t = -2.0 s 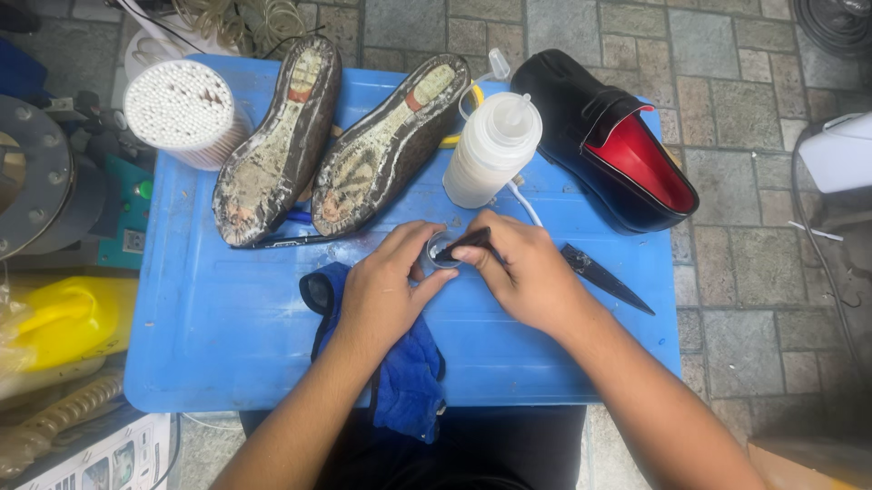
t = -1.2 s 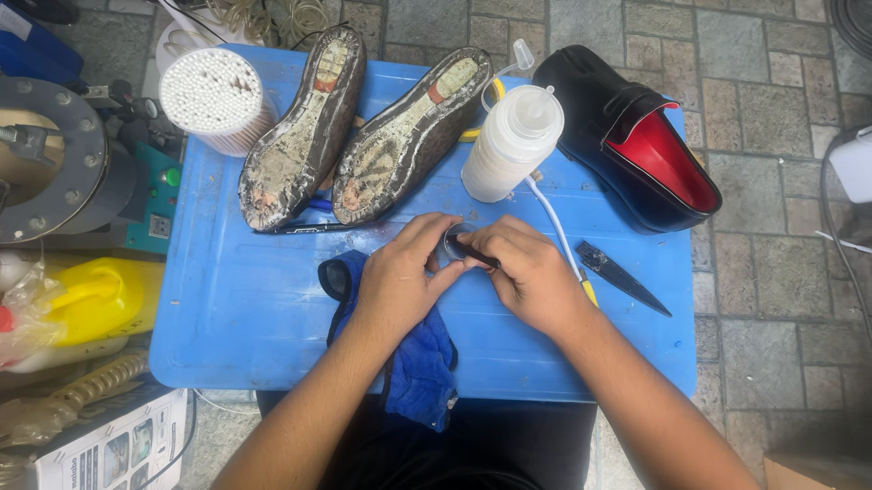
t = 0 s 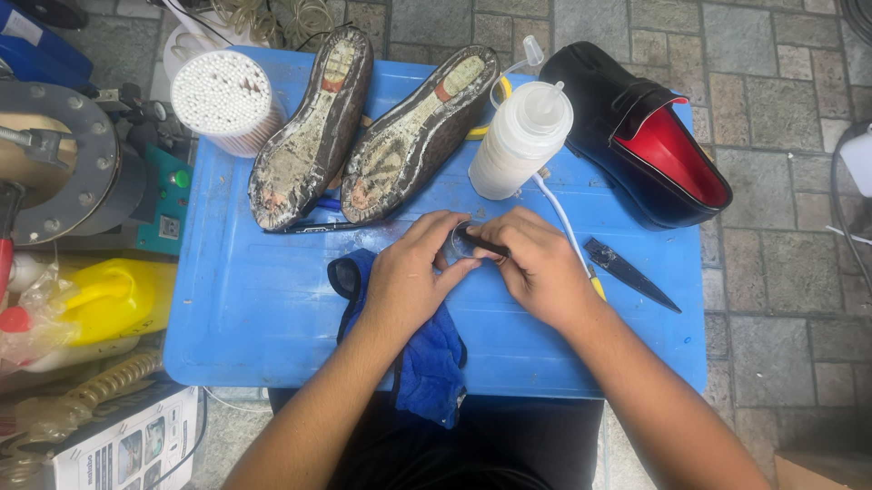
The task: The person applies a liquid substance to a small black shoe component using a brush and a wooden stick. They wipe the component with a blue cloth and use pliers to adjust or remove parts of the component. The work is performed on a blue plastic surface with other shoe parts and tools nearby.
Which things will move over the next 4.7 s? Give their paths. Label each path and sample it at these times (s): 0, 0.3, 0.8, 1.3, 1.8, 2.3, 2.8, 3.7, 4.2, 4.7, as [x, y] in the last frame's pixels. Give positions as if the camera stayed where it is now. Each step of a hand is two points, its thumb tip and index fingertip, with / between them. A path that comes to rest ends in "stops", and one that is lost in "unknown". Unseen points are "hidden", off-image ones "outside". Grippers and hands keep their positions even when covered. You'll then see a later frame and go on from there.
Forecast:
black tapered shoe component: [485, 244] [482, 255] [480, 228] [472, 245] [489, 233] [478, 242] [494, 227] [528, 224] [490, 283] [470, 335]
blue cloth with black trim: [418, 343] [418, 343] [418, 343] [418, 343] [418, 343] [418, 343] [418, 343] [404, 334] [421, 340] [418, 385]
left hand: [475, 269]/[463, 219] [474, 269]/[463, 217] [476, 272]/[462, 219] [470, 270]/[462, 220] [478, 272]/[464, 220] [474, 267]/[462, 219] [478, 277]/[462, 218] [360, 280]/[347, 286] [378, 295]/[400, 274] [406, 344]/[400, 326]
right hand: [493, 252]/[486, 240] [478, 263]/[486, 254] [465, 233]/[484, 225] [462, 249]/[475, 247] [477, 238]/[487, 232] [472, 249]/[482, 241] [487, 232]/[499, 222] [539, 214]/[549, 210] [515, 270]/[521, 266] [487, 339]/[480, 332]

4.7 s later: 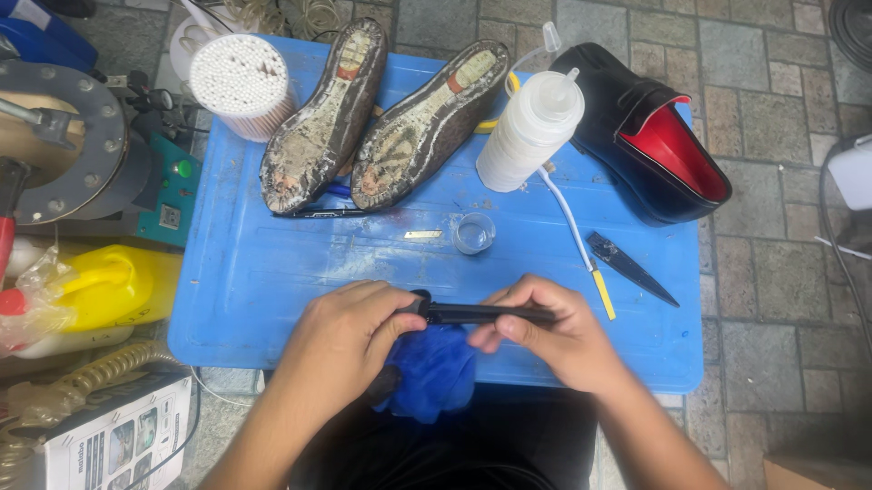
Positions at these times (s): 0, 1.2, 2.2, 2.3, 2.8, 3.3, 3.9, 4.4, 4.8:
black tapered shoe component: [484, 314] [486, 348] [494, 313] [491, 316] [469, 294] [466, 313] [458, 300] stops
blue cloth with black trim: [429, 365] [444, 415] [385, 336] [395, 343] [356, 326] stops
small yellow-handled blade tool: [602, 294] [602, 294] [602, 294] [602, 294] [602, 294] [615, 286] [520, 281] [498, 278] [498, 274]
left hand: [422, 320]/[416, 303] [475, 376]/[429, 370] [392, 268]/[374, 231] [416, 279]/[404, 248] [472, 288]/[475, 281] [480, 305]/[474, 297] [477, 303]/[461, 279] [478, 303]/[464, 283] [480, 305]/[464, 287]
right hand: [499, 320]/[492, 313] [497, 352]/[497, 344] [499, 320]/[481, 312] [496, 326]/[481, 317] [581, 297]/[590, 289] [609, 303]/[617, 281] [505, 304]/[511, 284] [497, 299]/[499, 286] [500, 292]/[499, 281]

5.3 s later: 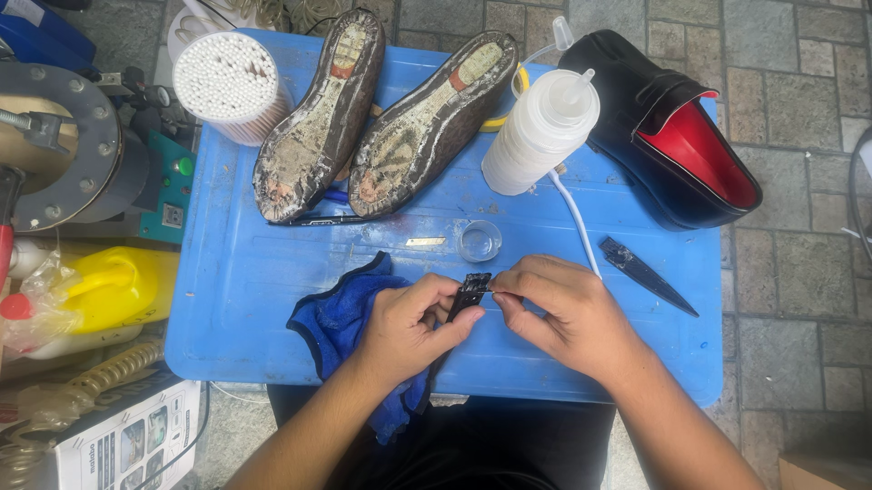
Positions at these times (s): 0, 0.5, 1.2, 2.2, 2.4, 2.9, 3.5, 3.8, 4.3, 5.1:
black tapered shoe component: [459, 309] [457, 302] [455, 293] stops
small yellow-handled blade tool: [495, 290] [495, 299] [495, 310] [492, 312] [491, 311] [490, 309] [488, 306] hidden hidden [500, 298]
left hand: [479, 317]/[463, 297] [472, 308]/[459, 297] [465, 303]/[458, 289] stops
right hand: [499, 304]/[498, 293] [477, 304]/[485, 291] [470, 295]/[479, 287] [465, 288]/[475, 282] [467, 285]/[473, 284] [476, 291]/[474, 269] [465, 275]/[471, 270] [469, 279]/[473, 270] [484, 292]/[484, 277] [470, 289]/[472, 277]

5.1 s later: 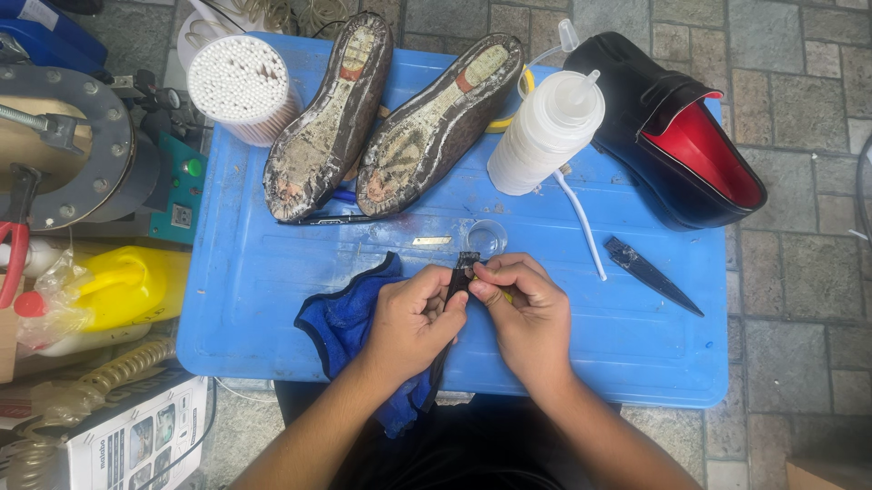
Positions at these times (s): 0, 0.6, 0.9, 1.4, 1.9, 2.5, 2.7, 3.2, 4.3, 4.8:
black tapered shoe component: [456, 291] [455, 293] [453, 291] [452, 289] [458, 295] [464, 295] [459, 295] [454, 294] [484, 267] [482, 268]
small yellow-handled blade tool: [505, 295] hidden hidden hidden hidden hidden hidden hidden [529, 266] hidden
small clear plastic cup: [485, 240] [485, 240] [485, 240] [485, 240] [485, 240] [485, 240] [485, 240] [481, 219] [566, 224] [566, 224]
left hand: [467, 298]/[468, 288] [465, 303]/[467, 293] [464, 300]/[468, 286] [461, 298]/[465, 285] [467, 304]/[464, 296] [469, 309]/[465, 298] [461, 302]/[463, 298] [455, 303]/[460, 289] [493, 274]/[497, 256] [498, 275]/[497, 251]
right hand: [475, 287]/[477, 275] [476, 285]/[471, 264] [470, 289]/[467, 267] [470, 288]/[465, 265] [475, 283]/[478, 267] [547, 252]/[549, 247] [536, 265]/[540, 259] [473, 246]/[502, 204] [532, 278]/[545, 263] [519, 267]/[523, 251]

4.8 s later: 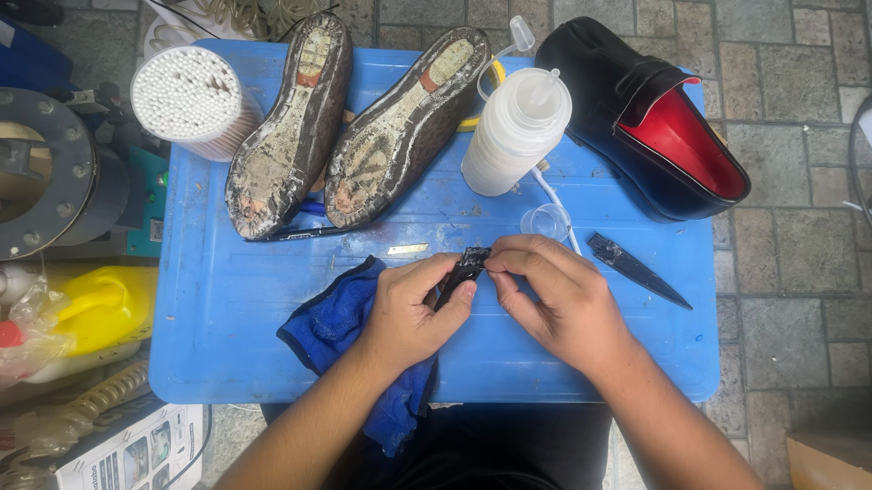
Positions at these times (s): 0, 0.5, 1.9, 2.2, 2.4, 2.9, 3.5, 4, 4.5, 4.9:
black tapered shoe component: [456, 279] [457, 278] [447, 278] [451, 277] [452, 276] [434, 270] [443, 278] [444, 279] [450, 293] [451, 290]
left hand: [473, 286]/[472, 260] [472, 284]/[473, 263] [461, 276]/[461, 254] [461, 281]/[460, 260] [462, 279]/[458, 264] [446, 273]/[452, 265] [457, 280]/[459, 258] stops
right hand: [491, 277]/[494, 262] [494, 281]/[494, 263] [469, 263]/[473, 248] [469, 261]/[476, 247] [472, 258]/[479, 247] [496, 260]/[500, 249] [471, 275]/[468, 254] [472, 276]/[467, 255] [464, 272]/[466, 255] [460, 264]/[463, 252]

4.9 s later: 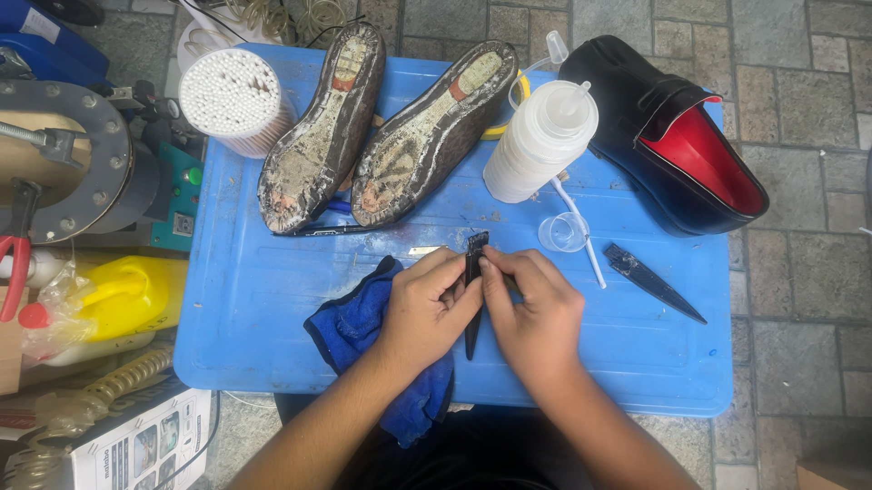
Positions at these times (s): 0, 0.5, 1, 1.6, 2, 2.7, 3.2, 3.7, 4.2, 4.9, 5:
black tapered shoe component: [473, 289] [471, 289] [468, 289] [468, 293] [468, 290] [479, 265] [508, 278] [502, 285] [504, 279] [470, 286] [473, 287]
small yellow-handled blade tool: hidden hidden hidden hidden hidden [521, 286] [543, 290] [543, 294] [543, 297] [503, 272] [504, 270]
left hand: [481, 283]/[484, 258] [480, 280]/[481, 257] [479, 278]/[482, 255] [481, 279]/[483, 261] [479, 279]/[483, 256] [486, 274]/[465, 245] [474, 266]/[470, 250] [469, 270]/[459, 262] [479, 270]/[464, 253] [489, 281]/[472, 282] [491, 283]/[472, 283]
right hand: [484, 263]/[488, 252] [483, 265]/[481, 245] [483, 261]/[484, 250] [494, 268]/[488, 248] [482, 263]/[483, 247] [488, 296]/[489, 268] [514, 298]/[507, 275] [508, 302]/[502, 283] [516, 302]/[507, 284] [516, 288]/[513, 272] [512, 283]/[508, 264]

